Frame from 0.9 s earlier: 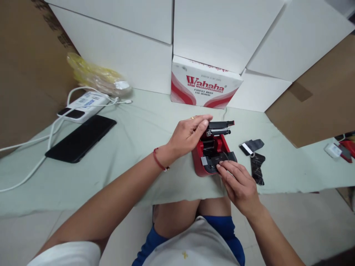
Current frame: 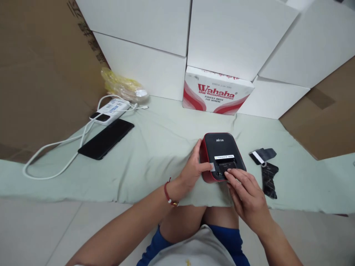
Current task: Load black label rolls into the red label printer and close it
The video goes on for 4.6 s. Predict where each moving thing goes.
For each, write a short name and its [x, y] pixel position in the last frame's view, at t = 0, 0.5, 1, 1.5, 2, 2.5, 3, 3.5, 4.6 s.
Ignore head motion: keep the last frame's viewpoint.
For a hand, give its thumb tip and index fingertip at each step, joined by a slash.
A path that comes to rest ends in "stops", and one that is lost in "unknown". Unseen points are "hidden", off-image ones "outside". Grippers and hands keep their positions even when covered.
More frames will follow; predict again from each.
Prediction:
black label roll with wide glossy tail: [218, 151] [218, 152] [216, 145] [220, 149] [248, 154] [246, 156] stops
black label roll with crinkled tail: [270, 171] [270, 171] [270, 171] [270, 171] [270, 171] [270, 171] [282, 165] [270, 177] [173, 158]
right hand: [233, 185]/[225, 171] [234, 182]/[228, 167] [220, 147]/[214, 141] [227, 151]/[221, 145] [251, 156]/[246, 150] [271, 168]/[277, 163] [275, 167]/[269, 162] [248, 162]/[244, 154] [229, 173]/[219, 167]

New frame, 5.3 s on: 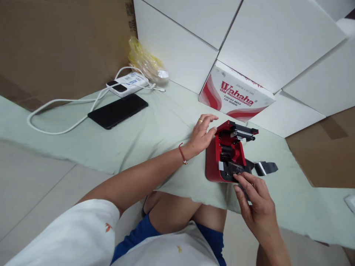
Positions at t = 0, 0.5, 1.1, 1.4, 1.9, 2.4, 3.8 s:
black label roll with crinkled tail: [226, 152] [226, 152] [229, 154] [229, 155] [231, 156] [228, 151] [270, 185]
left hand: [213, 129]/[219, 122] [227, 122]/[237, 126] [224, 165]/[231, 157] [223, 168]/[215, 131] [220, 150]/[221, 136] [208, 138]/[209, 134] [210, 140]/[207, 140]
right hand: [238, 189]/[234, 174] [238, 189]/[235, 172] [237, 186]/[234, 173] [237, 188]/[235, 173] [247, 174]/[241, 166] [233, 158]/[230, 151] [267, 168]/[267, 164]

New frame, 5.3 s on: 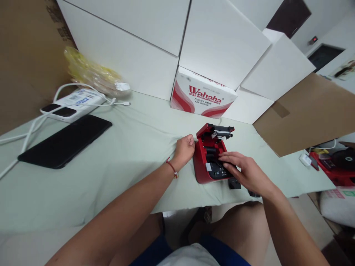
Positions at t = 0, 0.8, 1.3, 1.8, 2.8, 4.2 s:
black label roll with matte tail: [212, 153] [213, 153] [212, 154] [218, 166] [214, 159] [240, 161]
left hand: [190, 145]/[189, 146] [191, 145]/[189, 146] [203, 117]/[206, 116] [213, 146]/[220, 150] [209, 167]/[201, 133] [192, 153]/[188, 155]
right hand: [226, 162]/[217, 157] [228, 187]/[224, 171] [228, 189]/[222, 174] [228, 191]/[223, 175] [231, 183]/[224, 173] [242, 151]/[240, 149]

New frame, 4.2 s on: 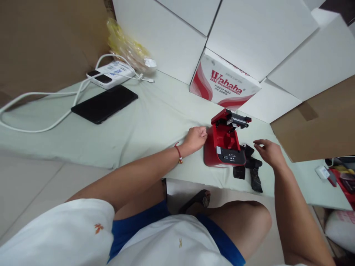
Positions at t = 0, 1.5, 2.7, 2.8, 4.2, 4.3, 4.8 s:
black label roll with wide glossy tail: [240, 170] [225, 137] [224, 139] [225, 139] [223, 139] [223, 139] [223, 134]
left hand: [204, 136]/[200, 137] [203, 137]/[200, 137] [226, 104]/[227, 102] [233, 100]/[233, 104] [218, 146]/[215, 123] [209, 135]/[211, 124] [200, 137]/[202, 132]
right hand: [253, 146]/[251, 144] [229, 140]/[222, 134] [227, 171]/[228, 154] [228, 172]/[227, 154] [231, 170]/[229, 155] [240, 153]/[236, 144] [224, 141]/[222, 136]

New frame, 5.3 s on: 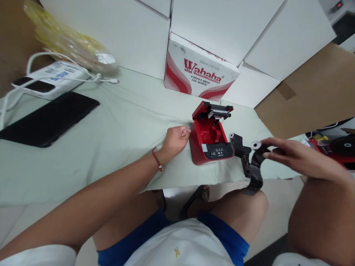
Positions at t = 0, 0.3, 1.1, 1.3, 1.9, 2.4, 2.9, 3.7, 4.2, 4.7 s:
black label roll with wide glossy tail: [261, 149] [237, 141] [232, 167] stops
black label roll with crinkled tail: [246, 166] [246, 166] [250, 148] [263, 149] [230, 133] [212, 128] [209, 134] [214, 131] [213, 135] [216, 138]
left hand: [190, 131]/[179, 136] [188, 129]/[177, 134] [182, 141]/[184, 143] [183, 142]/[185, 144] [182, 142]/[185, 143] [181, 142]/[185, 143] [181, 142]/[185, 144] [182, 142]/[185, 144] [181, 126]/[186, 127] [214, 109]/[216, 115]
right hand: [256, 154]/[252, 148] [237, 141]/[234, 137] [248, 149]/[244, 144] [261, 152]/[258, 146] [224, 140]/[218, 131] [215, 133]/[210, 129] [216, 137]/[209, 134] [231, 164]/[223, 150] [225, 163]/[218, 151] [225, 167]/[220, 152]

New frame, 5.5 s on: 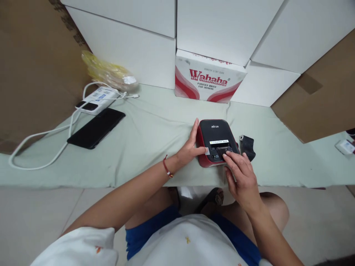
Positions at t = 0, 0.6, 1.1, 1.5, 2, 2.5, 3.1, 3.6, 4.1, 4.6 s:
black label roll with wide glossy tail: [239, 169] [239, 169] [239, 169] [239, 169] [239, 169] [238, 164] [219, 136] [212, 131] [206, 138] [208, 137]
black label roll with crinkled tail: [212, 139] [213, 139] [248, 135] [278, 158] [258, 147] [254, 169] stops
left hand: [209, 148]/[198, 118] [194, 124]/[188, 123] [196, 126]/[191, 128] stops
right hand: [229, 169]/[222, 154] [221, 137]/[214, 134] [250, 142]/[245, 132] [282, 160]/[280, 156] [262, 148]/[259, 145] [234, 148]/[229, 146] [224, 138]/[220, 130] [215, 133]/[211, 125] [224, 150]/[218, 144] [222, 170]/[213, 156]

